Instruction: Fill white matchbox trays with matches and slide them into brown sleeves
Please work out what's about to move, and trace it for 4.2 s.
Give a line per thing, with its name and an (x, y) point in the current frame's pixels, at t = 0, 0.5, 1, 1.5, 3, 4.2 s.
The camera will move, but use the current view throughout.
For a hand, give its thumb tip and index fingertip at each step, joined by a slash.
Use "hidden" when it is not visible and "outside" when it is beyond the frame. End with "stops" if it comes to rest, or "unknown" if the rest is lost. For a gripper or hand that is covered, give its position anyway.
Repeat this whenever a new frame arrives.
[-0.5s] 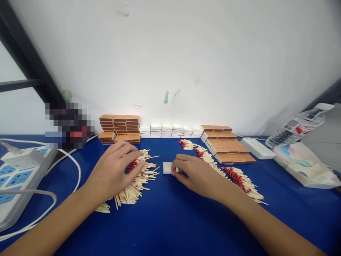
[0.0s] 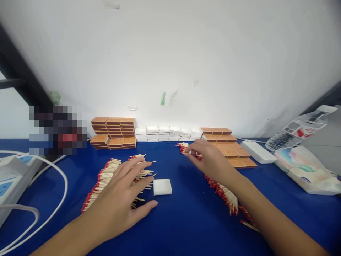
left hand: (153, 196)/(154, 181) (154, 197)/(157, 181) (157, 200)/(158, 187) (156, 200)/(160, 188) (155, 195)/(157, 188) (153, 194)/(157, 186)
right hand: (186, 154)/(185, 158) (191, 150)/(191, 154) (191, 154)/(191, 159) (193, 155)/(193, 158) (178, 167)/(177, 171) (189, 155)/(183, 154)

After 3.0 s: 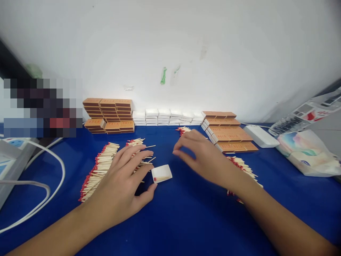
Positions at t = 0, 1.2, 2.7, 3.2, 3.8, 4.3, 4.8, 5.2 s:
red-tipped match: hidden (187, 139) (159, 169) hidden hidden hidden hidden hidden
red-tipped match: hidden hidden hidden hidden (186, 141) (184, 147) (183, 149) (183, 150)
right hand: (177, 151)/(176, 154) (188, 139)/(182, 138) (163, 166)/(163, 168) (185, 137)/(183, 137) (189, 138)/(190, 141) (185, 144)/(186, 146) (182, 147)/(186, 149) (185, 151)/(190, 154)

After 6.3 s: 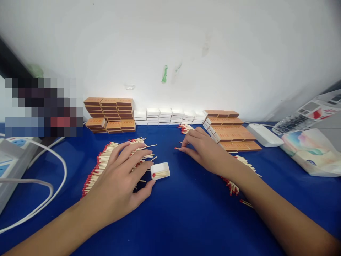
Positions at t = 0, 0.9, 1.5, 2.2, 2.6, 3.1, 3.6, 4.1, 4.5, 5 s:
red-tipped match: (182, 142) (182, 142) (182, 142) (182, 144) (182, 147) (182, 147) (181, 149) (181, 149) (161, 169) hidden
right hand: (180, 148)/(184, 151) (184, 143)/(185, 141) (186, 140)/(186, 136) (184, 143)/(184, 146) (182, 144)/(184, 148) (182, 145)/(184, 149) (181, 147)/(184, 150) (180, 147)/(184, 151) (164, 166)/(165, 167) (189, 137)/(185, 135)

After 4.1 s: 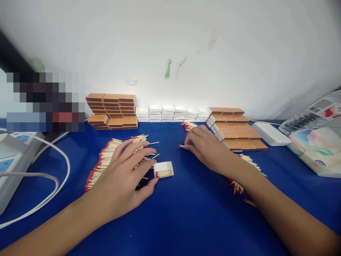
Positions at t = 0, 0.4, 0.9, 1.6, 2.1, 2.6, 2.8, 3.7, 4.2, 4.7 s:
red-tipped match: (184, 146) (164, 167) hidden hidden hidden hidden hidden hidden hidden hidden
red-tipped match: hidden hidden hidden hidden (188, 140) (163, 166) (162, 168) hidden hidden hidden
red-tipped match: hidden hidden hidden hidden hidden hidden hidden (192, 135) (181, 143) (162, 167)
right hand: (183, 145)/(187, 148) (167, 164)/(167, 165) (192, 134)/(188, 133) (194, 133)/(191, 135) (188, 138)/(190, 141) (166, 162)/(165, 164) (166, 161)/(166, 164) (192, 135)/(193, 137) (183, 142)/(184, 145) (168, 157)/(167, 159)

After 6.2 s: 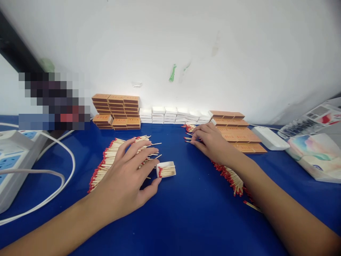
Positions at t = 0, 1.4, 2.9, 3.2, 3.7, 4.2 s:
red-tipped match: (189, 138) (189, 138) (167, 162) (167, 168) hidden hidden
right hand: (192, 140)/(193, 143) (190, 138)/(187, 137) (171, 157)/(172, 161) (169, 161)/(169, 165) (197, 134)/(195, 134) (196, 135)/(194, 134)

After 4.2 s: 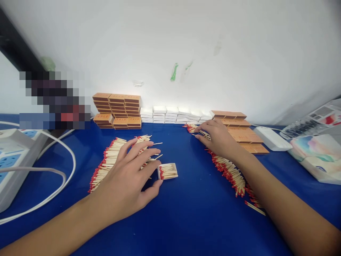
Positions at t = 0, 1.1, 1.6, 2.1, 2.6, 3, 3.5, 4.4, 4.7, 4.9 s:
red-tipped match: hidden (195, 137) (179, 148) (167, 166) hidden hidden hidden hidden hidden hidden
right hand: (196, 135)/(195, 134) (195, 136)/(197, 137) (181, 146)/(183, 149) (173, 156)/(174, 158) (205, 133)/(203, 136) (194, 134)/(193, 134) (195, 134)/(193, 135) (195, 134)/(195, 136) stops

